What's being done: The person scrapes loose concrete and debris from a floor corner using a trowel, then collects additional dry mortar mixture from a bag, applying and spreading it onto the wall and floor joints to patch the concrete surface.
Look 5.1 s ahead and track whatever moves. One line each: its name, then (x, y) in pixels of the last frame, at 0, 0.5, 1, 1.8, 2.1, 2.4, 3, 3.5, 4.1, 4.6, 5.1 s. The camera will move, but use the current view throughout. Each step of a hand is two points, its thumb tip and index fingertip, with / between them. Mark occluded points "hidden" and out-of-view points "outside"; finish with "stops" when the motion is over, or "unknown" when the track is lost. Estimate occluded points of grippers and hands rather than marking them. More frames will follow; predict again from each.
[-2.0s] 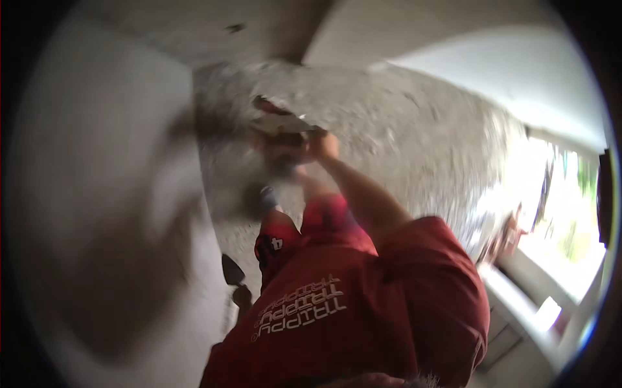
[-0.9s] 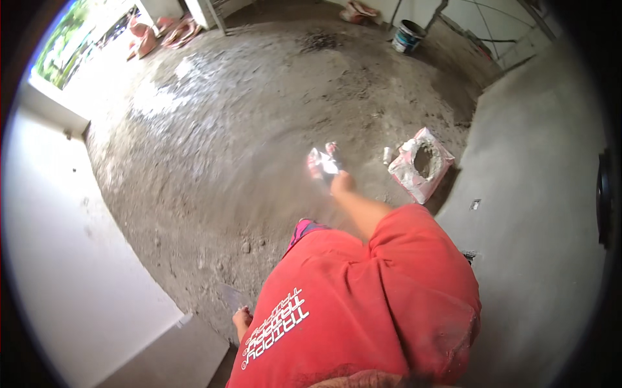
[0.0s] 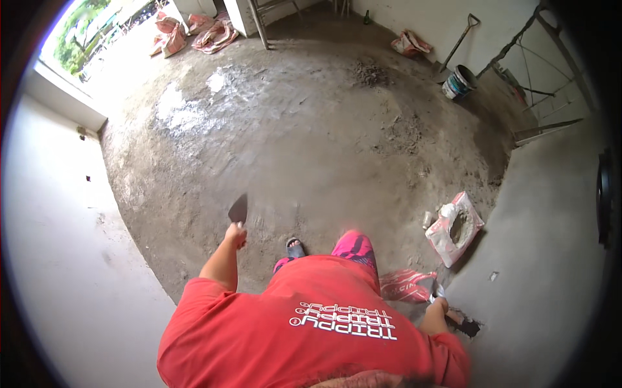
pointed metal trowel: (238, 210) (264, 164) (275, 133) (312, 104) (355, 97) (418, 78) (418, 84) (419, 86) (411, 110) (407, 130) (390, 114)
small red and white cement sack: (408, 286) (393, 262) (426, 204) (435, 211) (435, 216) (441, 215) (480, 190) (476, 153) (457, 121) stops
left hand: (244, 234)/(243, 235) (265, 180)/(263, 179) (274, 138)/(272, 142) (319, 107)/(314, 112) (358, 100)/(354, 103) (412, 83)/(406, 85) (421, 87)/(417, 91) (425, 94)/(419, 95) (412, 115)/(406, 115) (404, 130)/(400, 133) (376, 114)/(375, 116)
right hand: (439, 300)/(436, 304) (413, 265)/(410, 269) (450, 232)/(447, 237) (459, 218)/(457, 222) (455, 224)/(453, 228) (463, 227)/(460, 231) (500, 196)/(500, 201) (498, 154)/(498, 157) (475, 123)/(482, 128) (413, 133)/(410, 134) (420, 131)/(421, 132)

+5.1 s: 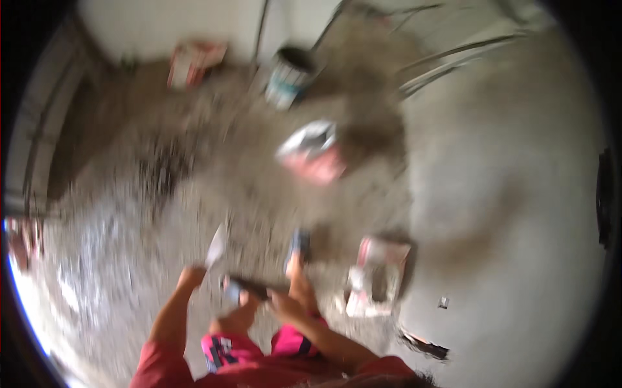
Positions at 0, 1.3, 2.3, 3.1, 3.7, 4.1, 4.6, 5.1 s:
pointed metal trowel: (216, 248) (111, 359) outside outside (85, 381) (60, 314) (84, 284) (96, 270)
left hand: (201, 275)/(202, 275) (119, 377)/(117, 374) outside outside outside (69, 332)/(71, 332) (89, 296)/(89, 297) (102, 282)/(103, 284)
right hand: (268, 305)/(270, 290) outside outside outside (130, 385)/outside (87, 327)/(95, 326) (92, 328)/(95, 314) (89, 316)/(94, 304)

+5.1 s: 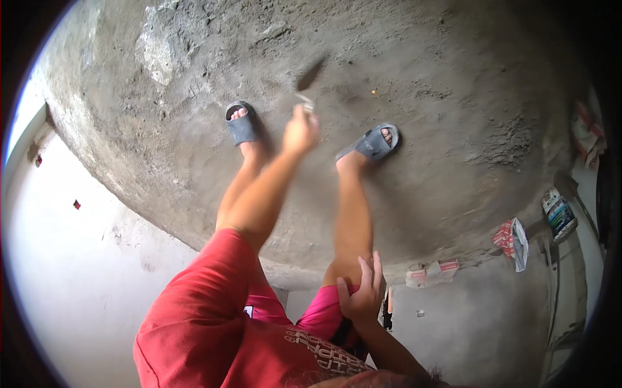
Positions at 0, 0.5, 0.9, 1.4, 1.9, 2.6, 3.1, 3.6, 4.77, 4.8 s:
pointed metal trowel: (308, 78) (331, 109) (318, 81) (255, 52) (244, 31) (254, 32) (247, 30) (294, 34) (264, 25) (263, 24)
left hand: (315, 118)/(305, 113) (323, 129)/(313, 131) (327, 105)/(320, 109) (278, 66)/(281, 74) (258, 44)/(261, 56) (268, 50)/(267, 58) (277, 49)/(276, 56) (304, 59)/(300, 64) (287, 56)/(283, 57) (283, 54)/(279, 57)
right hand: (341, 280)/(364, 259) (342, 282)/(363, 260) (340, 283)/(362, 261) (337, 282)/(360, 259) (327, 277)/(351, 253) (317, 272)/(345, 246) (318, 272)/(346, 245) (321, 273)/(347, 244) (336, 278)/(348, 253) (336, 278)/(349, 252)

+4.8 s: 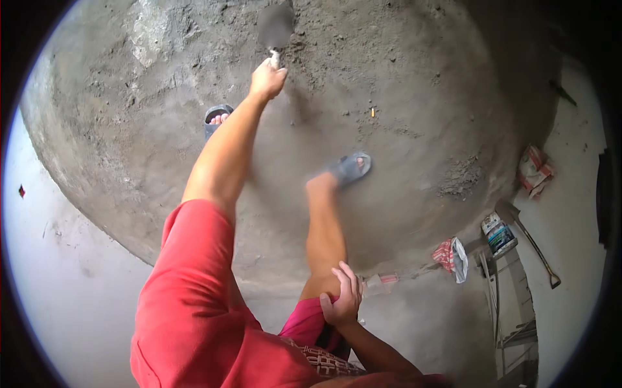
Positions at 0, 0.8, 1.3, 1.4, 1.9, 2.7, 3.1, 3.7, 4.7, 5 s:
pointed metal trowel: (275, 29) (331, 81) (308, 32) (360, 71) (370, 65) outside (390, 14) outside outside outside
left hand: (285, 67)/(278, 67) (331, 116)/(324, 111) (315, 68)/(308, 71) (345, 99)/(346, 105) (356, 87)/(350, 98) (314, 4)/(302, 0) (385, 33)/(375, 23) outside outside outside
right hand: (323, 296)/(334, 272) (322, 296)/(335, 269) (330, 298)/(344, 274) (333, 299)/(346, 275) (346, 300)/(356, 276) (457, 235)/(466, 209) (382, 231)/(375, 219) (483, 132)/(485, 118) (463, 117)/(474, 97) (461, 120)/(470, 100)

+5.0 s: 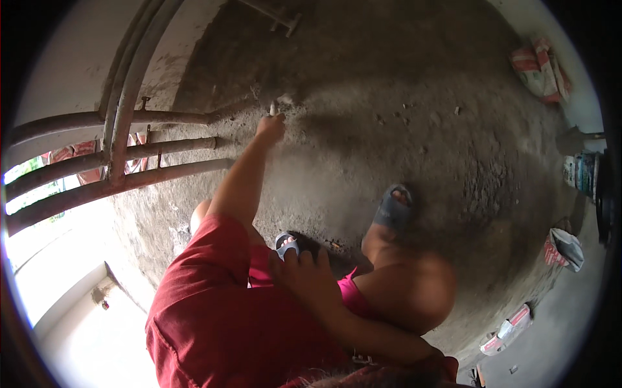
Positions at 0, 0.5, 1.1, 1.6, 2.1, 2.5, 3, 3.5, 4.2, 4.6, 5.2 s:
pointed metal trowel: (267, 99) (238, 98) (254, 98) (283, 101) (251, 119) (268, 95) (387, 130) (409, 118) (327, 133) (429, 162) (452, 154)
left hand: (278, 113)/(278, 118) (255, 103)/(256, 109) (264, 105)/(263, 109) (295, 133)/(286, 125) (279, 142)/(268, 138) (278, 115)/(276, 105) (367, 155)/(364, 146) (396, 152)/(389, 138) (326, 240)/(324, 225) (334, 227)/(332, 217) (328, 216)/(327, 211)
right hand: (289, 267)/(278, 251) (298, 268)/(290, 250) (298, 270)/(289, 250) (293, 268)/(289, 249) (287, 267)/(289, 254) (300, 280)/(304, 280) (298, 274)/(301, 274) (426, 215)/(429, 209) (349, 166)/(360, 171) (436, 185)/(438, 194) (452, 179)/(445, 185)

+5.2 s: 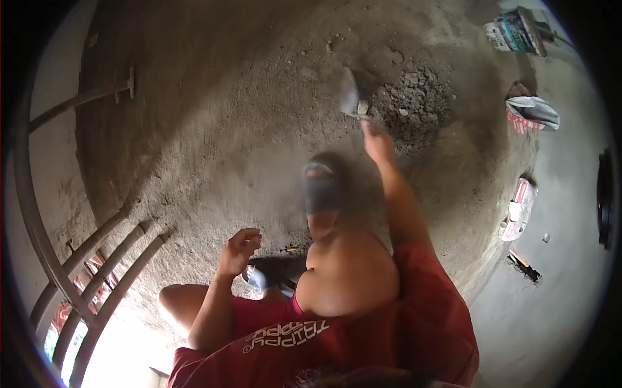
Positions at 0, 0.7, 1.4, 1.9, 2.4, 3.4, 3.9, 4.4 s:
pointed metal trowel: (350, 95) (300, 75) (284, 72) (289, 75) (284, 79) (315, 120) (365, 105) (403, 132)
left hand: (257, 240)/(257, 233) (256, 231)/(258, 226) (259, 234)/(260, 230) (256, 233)/(257, 228) (254, 234)/(256, 229) (258, 236)/(260, 231) (250, 228)/(250, 223) (247, 228)/(248, 222)
right hand: (364, 122)/(363, 130) (329, 92)/(339, 93) (321, 85)/(336, 81) (320, 88)/(334, 83) (318, 91)/(332, 86) (346, 154)/(354, 156) (379, 141)/(384, 148) (403, 160)/(404, 170)

